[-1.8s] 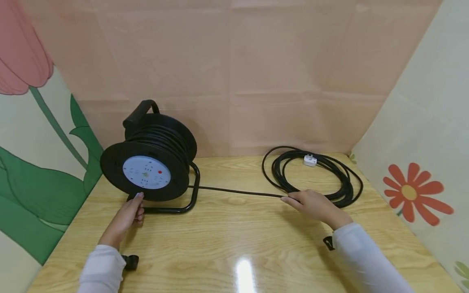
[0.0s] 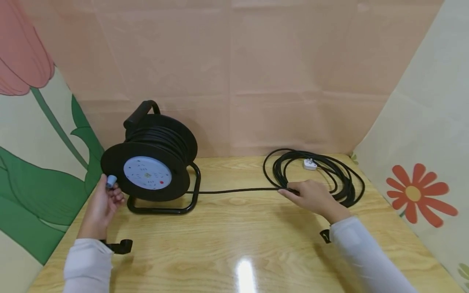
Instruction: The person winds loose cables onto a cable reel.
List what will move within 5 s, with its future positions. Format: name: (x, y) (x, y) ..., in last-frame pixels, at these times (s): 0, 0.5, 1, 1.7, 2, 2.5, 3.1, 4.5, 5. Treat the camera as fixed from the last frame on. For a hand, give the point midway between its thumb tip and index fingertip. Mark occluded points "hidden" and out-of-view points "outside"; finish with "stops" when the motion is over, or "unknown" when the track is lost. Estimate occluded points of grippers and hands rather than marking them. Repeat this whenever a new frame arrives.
loose black cable with white plug: (285, 183) (285, 183) (283, 180) (281, 176) (279, 172) (277, 177) (276, 175) (284, 180) (285, 181)
left hand: (122, 180) (118, 172) (122, 160) (134, 154) (140, 153) (157, 156) (170, 163) (197, 184) (197, 190)
right hand: (298, 195) (298, 196) (301, 188) (295, 185) (293, 180) (287, 182) (282, 180) (257, 193) (255, 197)

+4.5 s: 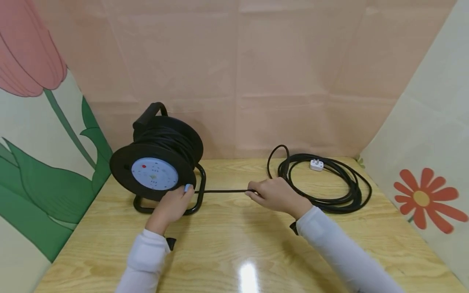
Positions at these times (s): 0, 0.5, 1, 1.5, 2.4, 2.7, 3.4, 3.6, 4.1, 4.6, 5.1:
loose black cable with white plug: (289, 182) (290, 184) (290, 184) (290, 185) (291, 183) (291, 179) (286, 175) (285, 172) (286, 166) (292, 160) (292, 175)
left hand: (203, 185) (202, 191) (195, 197) (189, 204) (176, 206) (172, 205) (151, 196) (147, 194) (139, 190) stops
right hand: (262, 195) (260, 199) (258, 201) (259, 199) (267, 197) (271, 198) (273, 198) (275, 198) (276, 192) (280, 183) (295, 182)

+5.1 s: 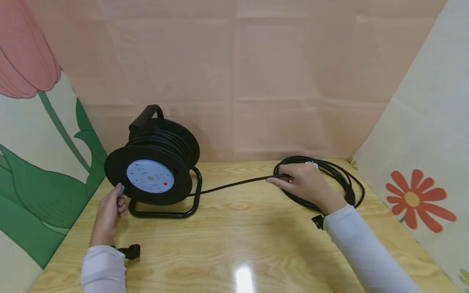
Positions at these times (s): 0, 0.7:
right hand: (290, 184) (312, 179)

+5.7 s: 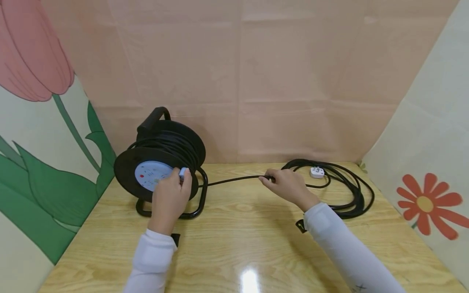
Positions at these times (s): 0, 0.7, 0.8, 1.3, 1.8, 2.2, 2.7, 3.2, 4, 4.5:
loose black cable with white plug: (292, 165) (289, 166) (289, 166) (287, 169) (287, 171) (288, 176) (286, 175) (286, 175) (290, 186) (291, 185)
left hand: (198, 176) (202, 185) (202, 186) (204, 189) (203, 192) (203, 195) (198, 198) (195, 199) unknown
right hand: (274, 182) (271, 183) (270, 183) (265, 184) (263, 184) (259, 187) (266, 191) (271, 194) (316, 197) (321, 185)

